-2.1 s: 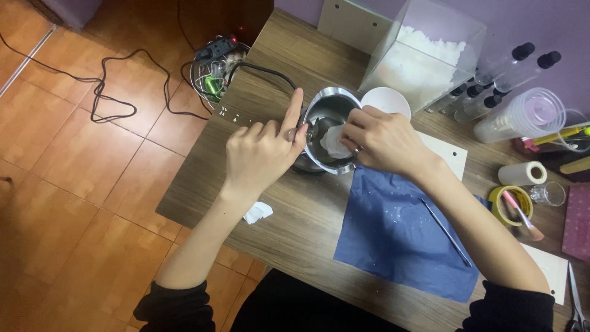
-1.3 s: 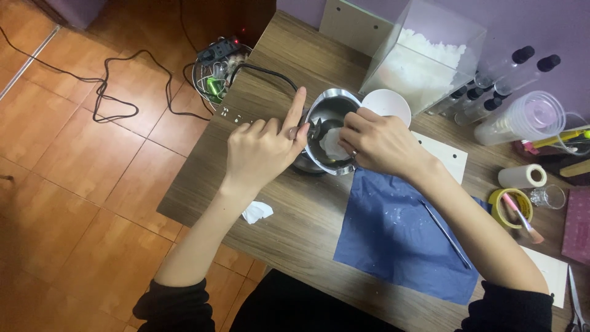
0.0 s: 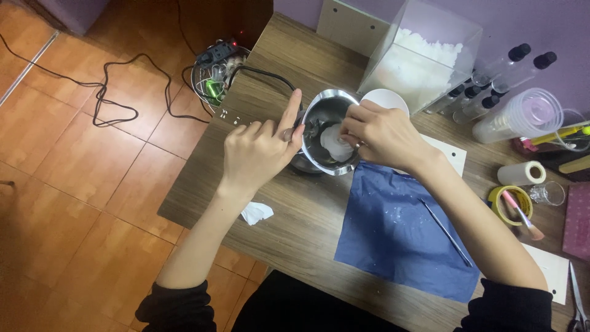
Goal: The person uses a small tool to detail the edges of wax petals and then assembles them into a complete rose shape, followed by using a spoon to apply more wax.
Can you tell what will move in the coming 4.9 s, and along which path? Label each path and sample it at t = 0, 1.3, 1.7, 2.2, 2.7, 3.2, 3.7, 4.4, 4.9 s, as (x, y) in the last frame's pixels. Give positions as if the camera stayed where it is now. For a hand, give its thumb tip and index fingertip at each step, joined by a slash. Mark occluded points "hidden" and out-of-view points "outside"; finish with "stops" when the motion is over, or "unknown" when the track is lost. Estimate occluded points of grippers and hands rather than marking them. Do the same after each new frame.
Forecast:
white wax rose: (336, 142) (345, 117) (347, 116) (350, 117) (390, 136) (364, 102) (414, 108) (479, 207) (463, 202)
metal spoon: (301, 133) (280, 117) (282, 115) (287, 132) (310, 149) stops
steel melting pot with black handle: (331, 132) (321, 124) stops
left hand: (297, 126)/(299, 95) (271, 105)/(273, 79) (273, 107)/(274, 85) (276, 133)/(281, 125) (311, 162)/(319, 152) (310, 129)/(315, 120) (335, 125)/(337, 117) (446, 192)/(453, 188) (472, 214)/(478, 197)
right hand: (345, 136)/(354, 135) (355, 106)/(359, 107) (358, 104)/(359, 105) (364, 111)/(368, 109) (408, 124)/(406, 129) (371, 113)/(368, 117) (409, 129)/(399, 122) (485, 207)/(480, 202) (477, 205)/(467, 204)

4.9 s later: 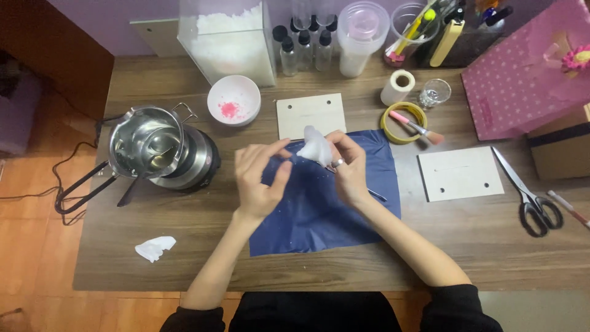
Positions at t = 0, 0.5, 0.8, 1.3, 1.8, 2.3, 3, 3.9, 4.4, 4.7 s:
white wax rose: (315, 148) (328, 147) (325, 133) (319, 126) (320, 126) (320, 127) (306, 147) (304, 148) (306, 146) (308, 145)
left hand: (290, 160)/(290, 142) (299, 164)/(298, 154) (311, 154)/(301, 142) (306, 144)/(300, 140) (305, 144)/(300, 141) (310, 146)/(303, 139) (292, 147)/(287, 130) (285, 147)/(277, 121) (286, 149)/(271, 119) (285, 148)/(270, 121)
right hand: (326, 144)/(322, 148) (339, 149)/(345, 145) (336, 136)/(343, 132) (328, 131)/(334, 129) (327, 133)/(331, 131) (329, 130)/(331, 131) (321, 152)/(320, 152) (313, 152)/(318, 155) (312, 150)/(319, 153) (314, 149)/(321, 151)

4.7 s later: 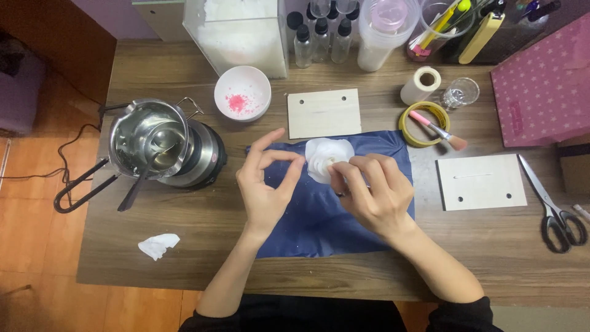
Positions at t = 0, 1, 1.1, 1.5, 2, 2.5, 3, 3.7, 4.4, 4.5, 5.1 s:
white wax rose: (327, 159) (307, 182) (302, 182) (308, 197) (317, 185) (334, 168) (324, 165) (315, 168) (312, 180) (308, 179) (306, 174)
left hand: (300, 160)/(285, 130) (312, 186)/(306, 178) (307, 192)/(302, 189) (303, 205)/(306, 205) (292, 176)/(313, 162) (321, 178)/(321, 162) (318, 182)/(309, 169) (310, 180)/(304, 172) (307, 184)/(305, 163) (306, 187)/(306, 162) (303, 180)/(300, 160)
right hand: (334, 164)/(341, 166) (344, 186)/(343, 174) (346, 182)/(345, 177) (318, 192)/(316, 181) (332, 182)/(330, 183) (340, 155)/(348, 159) (329, 150)/(333, 155) (323, 158)/(327, 162) (323, 184)/(326, 169) (323, 183)/(323, 174) (322, 179)/(319, 177)

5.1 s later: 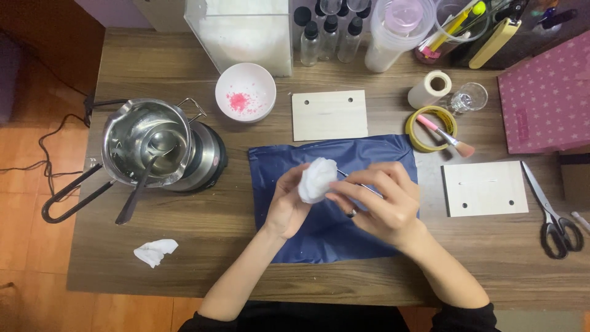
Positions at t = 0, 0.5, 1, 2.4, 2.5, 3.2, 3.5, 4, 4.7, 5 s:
left hand: (312, 184)/(309, 164) (304, 184)/(301, 163) (303, 192)/(301, 178) (309, 183)/(304, 162) (310, 181)/(306, 163) (309, 179)/(305, 162) (308, 178)/(304, 157) (308, 176)/(310, 159) (312, 178)/(316, 163) (304, 185)/(304, 165)
right hand: (337, 186)/(334, 185) (332, 183)/(332, 181) (323, 187)/(325, 189) (349, 179)/(333, 182) (342, 174)/(333, 179) (335, 165)/(334, 165) (338, 170)/(334, 171) (343, 177)/(332, 179) (337, 172)/(334, 172) (334, 204)/(332, 203)

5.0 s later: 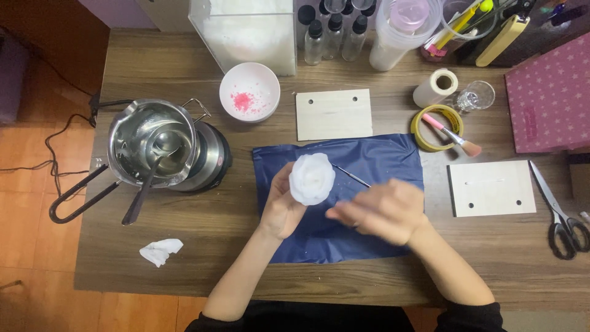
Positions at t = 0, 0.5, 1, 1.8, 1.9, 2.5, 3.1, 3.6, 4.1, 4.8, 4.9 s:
white wax rose: (312, 179) (319, 194) (321, 196) (316, 193) (310, 191) (311, 194) (275, 183) (281, 184) (277, 182) (275, 181) (268, 179)
metal spoon: (149, 179) (149, 179) (149, 179) (149, 179) (149, 179) (149, 179) (149, 179) (162, 163) (192, 134) (205, 129) (219, 124)
left hand: (309, 185)/(309, 165) (314, 202)/(309, 181) (317, 208)/(310, 186) (317, 206)/(309, 184) (317, 205)/(310, 181) (312, 197)/(308, 178) (268, 180)/(277, 173) (277, 182)/(281, 188) (273, 183)/(274, 190) (270, 180)/(273, 186) (261, 177)/(266, 181)
right hand: (339, 205)/(338, 204) (340, 210)/(333, 218) (339, 211)/(329, 221) (343, 209)/(334, 218) (344, 204)/(339, 212) (349, 206)/(338, 208) (245, 194)/(244, 189) (143, 173)/(137, 163) (189, 119)/(183, 129) (224, 113)/(214, 122) (245, 111)/(232, 117)

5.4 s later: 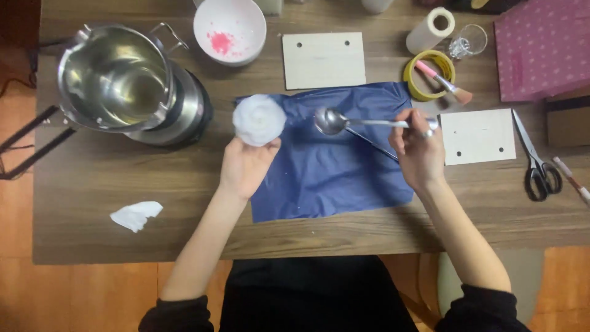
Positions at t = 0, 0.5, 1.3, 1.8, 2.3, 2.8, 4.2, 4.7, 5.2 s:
white wax rose: (258, 120) (282, 115) (327, 79) (340, 81) (363, 58) (276, 98) (267, 103) (267, 102) (271, 104)
metal spoon: (373, 123) (373, 144) (401, 144) (381, 167) (378, 162) (384, 143) (391, 135) (390, 137) (387, 140)
left hand: (250, 117)/(256, 111) (271, 115)/(279, 103) (314, 80)/(321, 81) (330, 78)/(340, 80) (352, 55)/(361, 57) (268, 91)/(277, 90) (258, 99)/(268, 97) (258, 97)/(266, 98) (261, 97)/(269, 93)
right hand: (418, 111)/(398, 116) (410, 132)/(394, 139) (447, 133)/(427, 143) (421, 158)/(404, 166) (417, 152)/(401, 158) (422, 133)/(405, 141) (428, 129)/(410, 138) (427, 132)/(408, 139) (423, 135)/(404, 143)

